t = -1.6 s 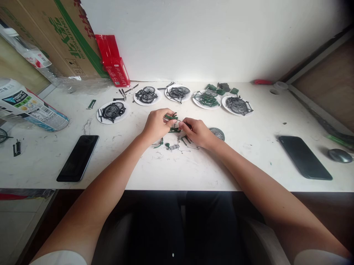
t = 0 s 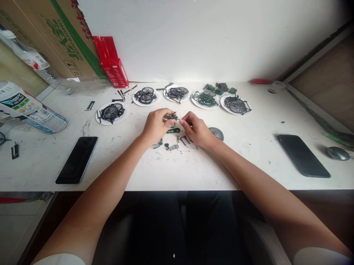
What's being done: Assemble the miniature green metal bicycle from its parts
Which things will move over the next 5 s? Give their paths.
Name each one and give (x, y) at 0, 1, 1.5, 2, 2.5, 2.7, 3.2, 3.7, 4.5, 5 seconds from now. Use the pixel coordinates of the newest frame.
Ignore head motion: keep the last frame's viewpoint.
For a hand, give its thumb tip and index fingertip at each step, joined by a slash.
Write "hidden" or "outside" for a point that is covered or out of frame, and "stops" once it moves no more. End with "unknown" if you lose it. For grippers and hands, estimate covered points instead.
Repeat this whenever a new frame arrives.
right hand: (180, 120)/(184, 125) (181, 119)/(187, 122) (180, 118)/(187, 122) (182, 117)/(188, 123) (182, 116)/(183, 126) (187, 112)/(184, 126) (183, 118)/(186, 123) (184, 115)/(183, 126) (180, 118)/(184, 126) (186, 114)/(184, 120)

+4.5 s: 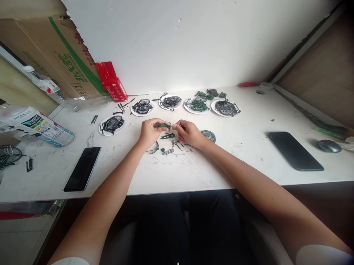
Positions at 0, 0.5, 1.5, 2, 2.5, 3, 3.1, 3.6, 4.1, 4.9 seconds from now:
green miniature bicycle frame: (162, 126) (163, 126) (169, 116) (169, 114) (165, 116) (158, 113) stops
miniature spoked wheel: (208, 136) (208, 136) (208, 136) (208, 136) (208, 136) (208, 136) (208, 136) (207, 137) (192, 127) (183, 119)
miniature spoked wheel: hidden hidden hidden hidden hidden hidden hidden (207, 140) (191, 131) (185, 132)
left hand: (169, 128)/(168, 125) (169, 127)/(170, 124) (167, 121)/(162, 113) (164, 116)/(154, 109) (169, 122)/(169, 119) (167, 119)/(163, 116) (166, 118)/(160, 115) stops
right hand: (171, 124)/(176, 131) (176, 120)/(177, 126) (178, 118)/(179, 122) (177, 118)/(178, 121) (175, 121)/(176, 122) (174, 126)/(177, 128) (177, 124)/(180, 125) (205, 140)/(206, 131) (188, 127)/(196, 123) (185, 117)/(188, 117)

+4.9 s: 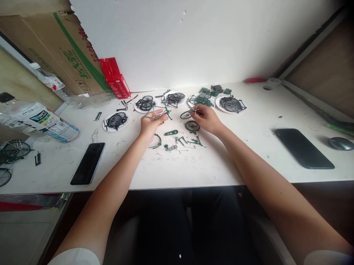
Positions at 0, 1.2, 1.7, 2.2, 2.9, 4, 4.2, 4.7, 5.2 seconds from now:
green miniature bicycle frame: (159, 110) (163, 112) (161, 112) (162, 112) (167, 109) (166, 114) (164, 113) (159, 112) (159, 111)
miniature spoked wheel: (187, 115) (178, 117) (177, 116) (177, 117) (182, 115) (181, 118) (179, 116) (169, 111) (169, 111)
left hand: (168, 115)/(163, 111) (172, 115)/(168, 113) (173, 116)/(170, 114) (174, 116)/(170, 114) (168, 110)/(172, 111) (176, 121)/(176, 122) (175, 119)/(174, 120) (170, 112)/(167, 115) (171, 113)/(166, 116)
right hand: (188, 113)/(192, 114) (179, 120)/(186, 123) (181, 121)/(183, 121) (182, 112)/(184, 120) (182, 114)/(193, 122) (179, 117)/(188, 124) (183, 112)/(185, 115) (180, 125)/(180, 126) (178, 135)/(183, 134)

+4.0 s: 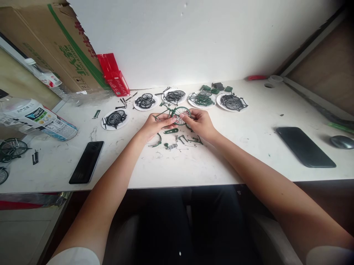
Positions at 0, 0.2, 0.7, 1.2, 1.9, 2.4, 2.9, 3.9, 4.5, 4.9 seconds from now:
green miniature bicycle frame: (166, 112) (164, 111) (159, 109) (159, 109) (159, 109) (160, 109) (164, 111) stops
miniature spoked wheel: (181, 116) (179, 114) (170, 108) (170, 108) (171, 109) (172, 110) (176, 113) stops
left hand: (177, 119)/(176, 120) (176, 117)/(175, 117) (170, 110)/(167, 113) (171, 110)/(166, 114) (171, 111)/(168, 114) (172, 111)/(168, 116) (175, 114)/(172, 117) (177, 116)/(173, 117) (180, 120)/(176, 118) (181, 121)/(176, 118)
right hand: (180, 115)/(188, 122) (184, 110)/(186, 112) (180, 123)/(180, 124) (179, 134)/(184, 133) (182, 132)/(184, 133) (181, 117)/(184, 120) (181, 117)/(184, 120) (181, 117)/(184, 121) (180, 116)/(184, 119) (180, 117)/(184, 112)

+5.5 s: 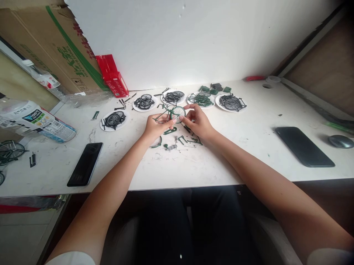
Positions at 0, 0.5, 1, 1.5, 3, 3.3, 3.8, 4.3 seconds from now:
miniature spoked wheel: (178, 114) (172, 111) (172, 111) (172, 111) (176, 114) stops
left hand: (180, 121)/(174, 119) (173, 116)/(169, 115) (174, 116)/(170, 116) (174, 115)/(169, 115) (175, 121)/(173, 120) stops
right hand: (179, 117)/(185, 110) (176, 126)/(180, 126) (174, 135)/(177, 133) (175, 144)/(173, 138) (180, 119)/(178, 118) (182, 119)/(181, 118) stops

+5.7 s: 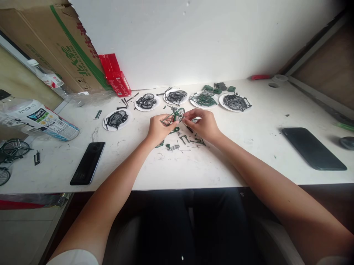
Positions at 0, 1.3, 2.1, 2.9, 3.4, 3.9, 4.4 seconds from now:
right hand: (182, 119)/(184, 117) (182, 117)/(184, 120) (180, 116)/(185, 122) (183, 113)/(187, 125) (181, 117)/(187, 122) (183, 113)/(188, 125) (182, 116)/(188, 121)

